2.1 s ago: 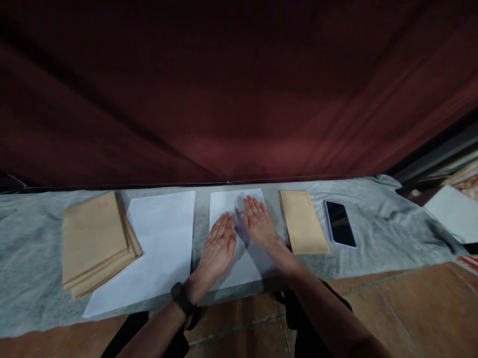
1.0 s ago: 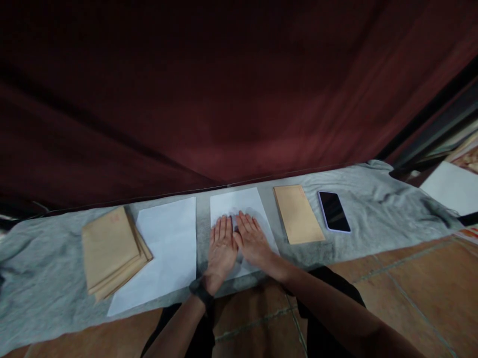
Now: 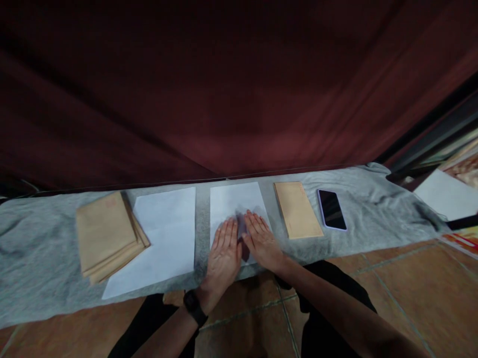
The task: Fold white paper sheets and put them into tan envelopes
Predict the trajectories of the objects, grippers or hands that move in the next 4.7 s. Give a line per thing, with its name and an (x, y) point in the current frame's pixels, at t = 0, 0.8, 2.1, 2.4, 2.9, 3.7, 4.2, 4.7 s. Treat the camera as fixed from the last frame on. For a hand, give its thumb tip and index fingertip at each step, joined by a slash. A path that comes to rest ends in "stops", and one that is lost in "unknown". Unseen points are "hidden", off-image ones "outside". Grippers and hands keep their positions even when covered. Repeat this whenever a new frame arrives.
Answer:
left hand: (235, 245)/(235, 224) (235, 200)/(233, 189) (232, 237)/(227, 221) (228, 239)/(222, 222) (240, 255)/(241, 233) (238, 267)/(244, 246) (224, 245)/(221, 256) (219, 234)/(219, 230)
right hand: (245, 235)/(245, 217) (240, 201)/(240, 190) (241, 229)/(243, 213) (252, 227)/(256, 211) (242, 243)/(238, 227) (255, 232)/(250, 218) (273, 231)/(257, 229) (266, 228)/(271, 234)

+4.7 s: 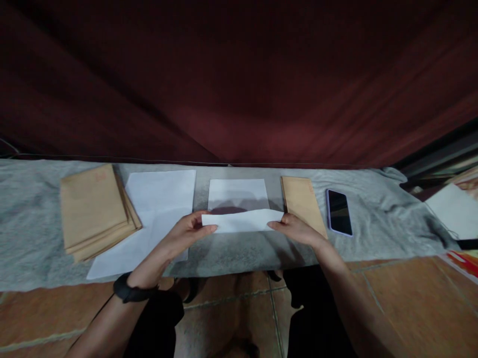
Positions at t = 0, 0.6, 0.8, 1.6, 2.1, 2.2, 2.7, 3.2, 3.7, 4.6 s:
left hand: (219, 227)/(219, 221) (211, 210)/(205, 221) (210, 212)/(206, 222) (209, 212)/(206, 216) (210, 205)/(207, 209) (210, 204)/(207, 208) (211, 200)/(206, 202) (211, 201)/(205, 199) (211, 201)/(206, 199) (247, 218)/(238, 197)
right hand: (269, 224)/(273, 231) (266, 207)/(269, 213) (267, 208)/(268, 214) (264, 206)/(268, 212) (262, 200)/(267, 205) (262, 199)/(267, 204) (263, 195)/(268, 197) (263, 193)/(268, 191) (236, 208)/(237, 194) (242, 209)/(240, 195)

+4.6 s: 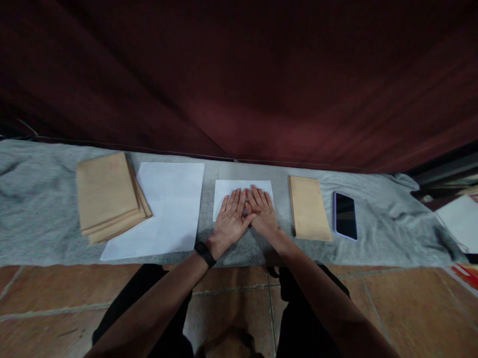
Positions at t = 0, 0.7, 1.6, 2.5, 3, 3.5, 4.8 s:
left hand: (253, 215)/(245, 193) (238, 212)/(231, 195) (240, 206)/(241, 191) (228, 208)/(223, 191) (242, 233)/(243, 213) (242, 217)/(244, 199) unknown
right hand: (248, 205)/(247, 191) (264, 204)/(267, 190) (247, 207)/(250, 192) (264, 206)/(270, 192) (244, 229)/(247, 210) (250, 212)/(251, 196) (235, 227)/(240, 203)

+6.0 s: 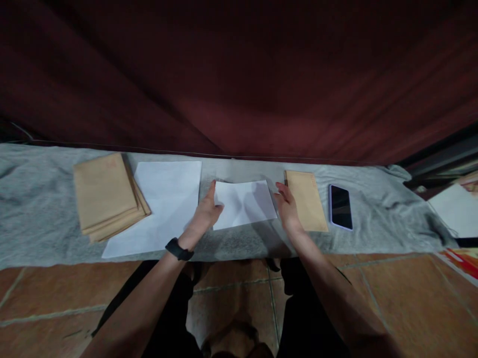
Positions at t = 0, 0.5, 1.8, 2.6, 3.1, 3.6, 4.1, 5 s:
white paper sheet: (246, 194) (242, 202) stops
right hand: (274, 194)/(274, 186) (243, 210)/(240, 195) (258, 205)/(260, 192) (248, 209)/(248, 195) (252, 205)/(253, 191) (249, 204)/(250, 191) (256, 202)/(259, 188) (250, 209)/(251, 194)

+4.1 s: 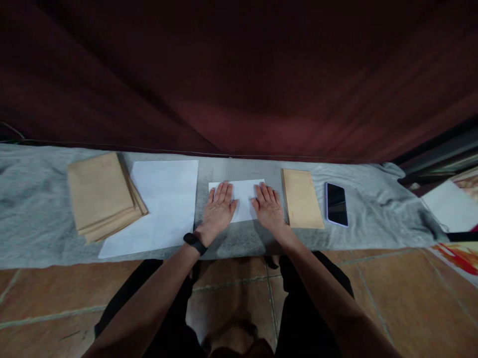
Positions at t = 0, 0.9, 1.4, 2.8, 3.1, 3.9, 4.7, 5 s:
left hand: (235, 201)/(230, 186) (241, 216)/(244, 201) (242, 217)/(244, 201) (238, 199)/(237, 185) (238, 199)/(237, 185) (237, 212)/(235, 194) (240, 219)/(236, 200) (240, 220)/(237, 201)
right hand: (253, 200)/(257, 187) (248, 207)/(249, 193) (261, 210)/(263, 196) (244, 196)/(246, 184) (248, 195)/(252, 182) (260, 196)/(265, 183) (259, 200)/(264, 187) (266, 197)/(269, 190)

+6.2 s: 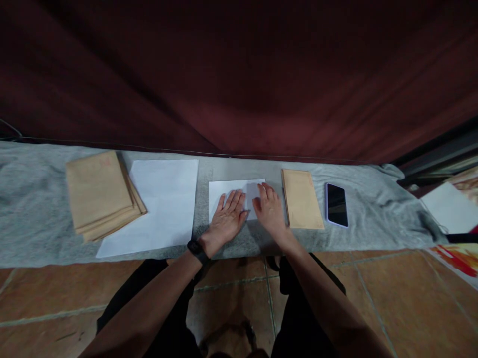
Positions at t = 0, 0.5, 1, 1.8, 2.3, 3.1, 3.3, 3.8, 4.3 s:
white paper sheet: (239, 200) (238, 200) (239, 200) (240, 200) (255, 170) (235, 215) (236, 214) stops
left hand: (245, 213)/(244, 196) (243, 210)/(243, 195) (241, 207)/(240, 192) (238, 200)/(234, 185) (221, 183)/(214, 169) (240, 211)/(246, 199) (245, 217)/(252, 205) (252, 210)/(257, 198) (252, 211)/(258, 200)
right hand: (256, 200)/(258, 187) (248, 203)/(250, 189) (259, 200)/(264, 187) (265, 198)/(265, 200) (284, 179)/(279, 180) (239, 248)/(232, 244) (243, 245)/(232, 241) (250, 239)/(240, 234) (247, 242)/(238, 234)

